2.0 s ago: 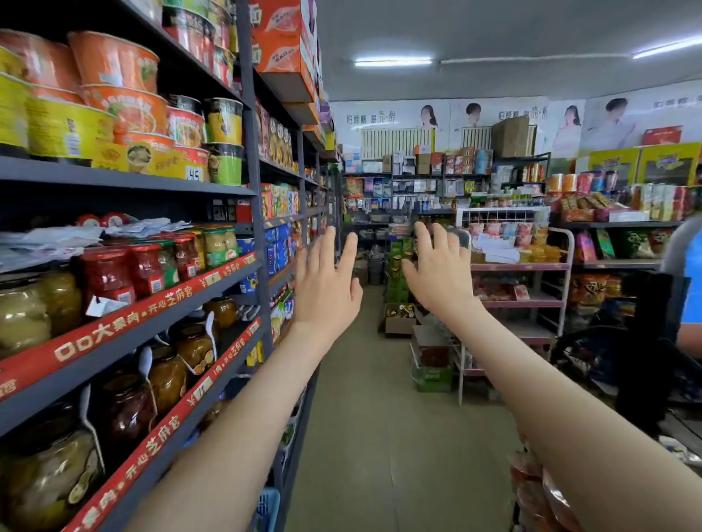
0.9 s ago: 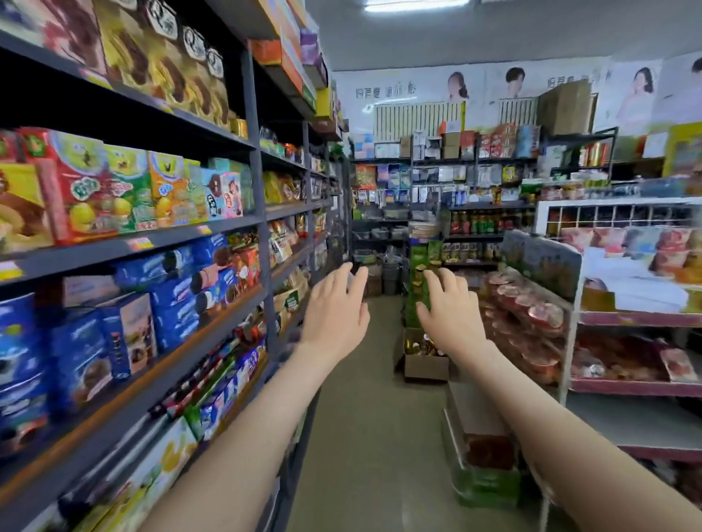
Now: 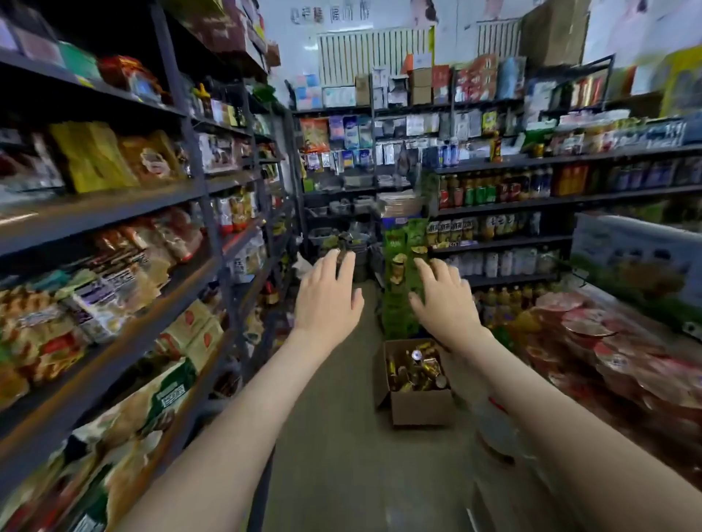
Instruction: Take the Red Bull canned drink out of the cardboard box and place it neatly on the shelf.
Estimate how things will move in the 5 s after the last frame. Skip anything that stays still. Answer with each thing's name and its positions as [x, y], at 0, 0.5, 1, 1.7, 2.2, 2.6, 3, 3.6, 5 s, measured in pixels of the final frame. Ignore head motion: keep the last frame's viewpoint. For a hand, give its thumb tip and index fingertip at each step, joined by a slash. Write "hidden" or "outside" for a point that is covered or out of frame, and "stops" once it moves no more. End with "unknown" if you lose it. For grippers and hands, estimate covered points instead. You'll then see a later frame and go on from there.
left hand: [359, 285]/[348, 249] [398, 239]/[392, 223] [412, 225]/[408, 213] [417, 217]/[415, 208] [414, 225]/[409, 218] [411, 228]/[406, 220] [402, 234]/[395, 227] [407, 240]/[396, 234] [432, 342]/[422, 345]
right hand: [413, 291]/[420, 257] [425, 245]/[429, 227] [426, 231]/[429, 219] [428, 224]/[430, 214] [424, 230]/[422, 221] [416, 231]/[415, 221] [411, 231]/[407, 221] [404, 243]/[394, 234] [430, 327]/[418, 326]

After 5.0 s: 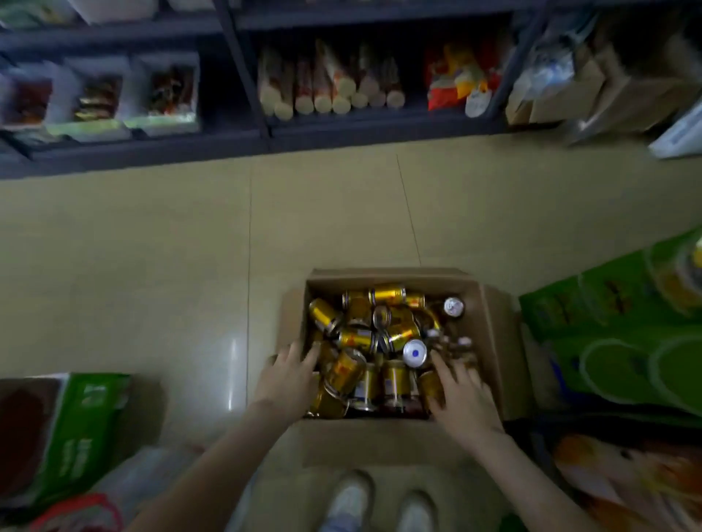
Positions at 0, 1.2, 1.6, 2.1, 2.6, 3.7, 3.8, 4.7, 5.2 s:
gold Red Bull can: [346, 372] [391, 328] outside hidden hidden hidden hidden hidden hidden
gold Red Bull can: hidden [465, 327] outside hidden hidden hidden hidden hidden hidden
left hand: [319, 370]/[320, 338] [406, 359]/[387, 301] outside unknown
right hand: [427, 388]/[436, 344] [471, 322]/[494, 323] outside unknown

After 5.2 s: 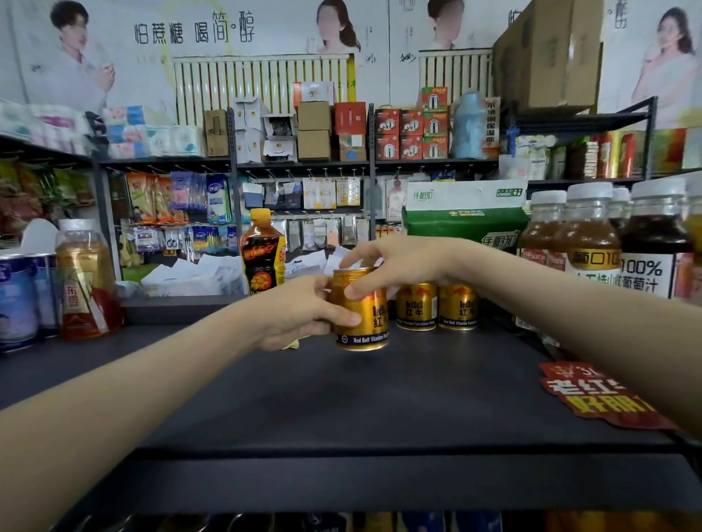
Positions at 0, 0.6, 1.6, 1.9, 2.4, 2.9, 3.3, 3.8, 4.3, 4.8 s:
left hand: [360, 324]/[361, 291] [373, 319]/[358, 279] [287, 317]/[276, 280] outside unknown
right hand: [345, 291]/[337, 265] [372, 306]/[351, 271] [304, 279]/[300, 273] outside unknown

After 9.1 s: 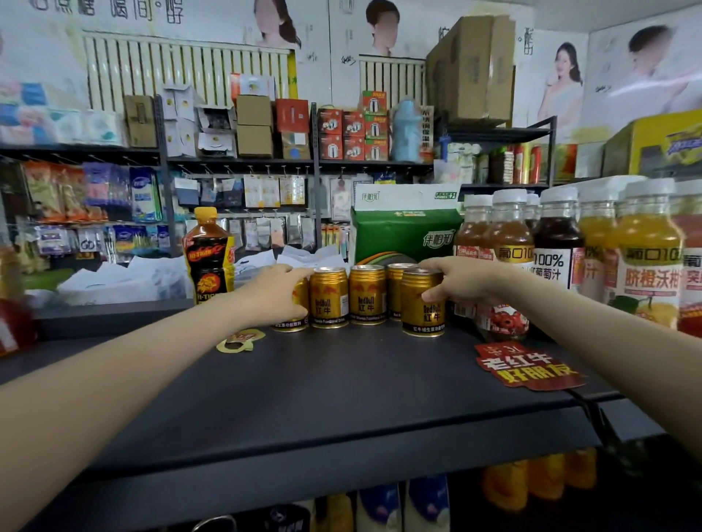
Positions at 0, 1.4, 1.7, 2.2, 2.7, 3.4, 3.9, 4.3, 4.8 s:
gold Red Bull can: [292, 302] hidden hidden hidden hidden hidden hidden hidden [283, 284]

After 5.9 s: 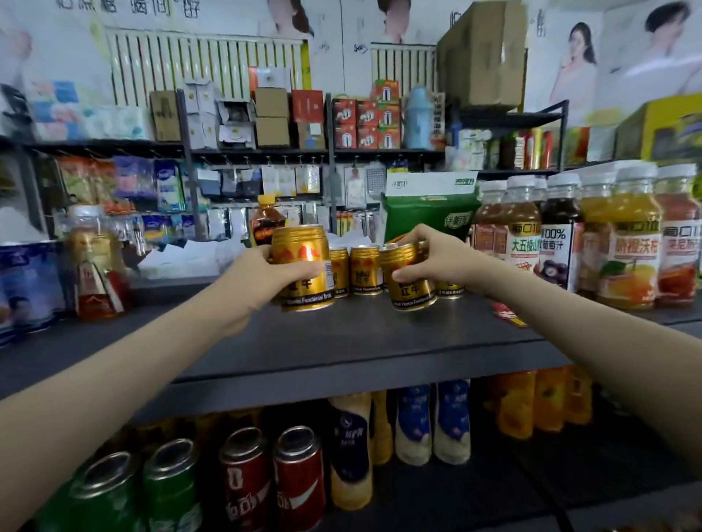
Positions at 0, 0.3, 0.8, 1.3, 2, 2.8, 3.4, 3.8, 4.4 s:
gold Red Bull can: [303, 267] [334, 270] [359, 275] [379, 273] [393, 267] hidden hidden hidden hidden
gold Red Bull can: [408, 275] [407, 277] [408, 270] [412, 271] [429, 271] hidden hidden hidden hidden
left hand: [332, 275]/[313, 257] [353, 269]/[341, 259] [375, 282]/[358, 271] [392, 281]/[373, 266] [302, 309]/[280, 279] unknown
right hand: [391, 277]/[399, 250] [400, 280]/[404, 253] [402, 271]/[397, 246] [402, 271]/[398, 245] [315, 291]/[299, 254] unknown

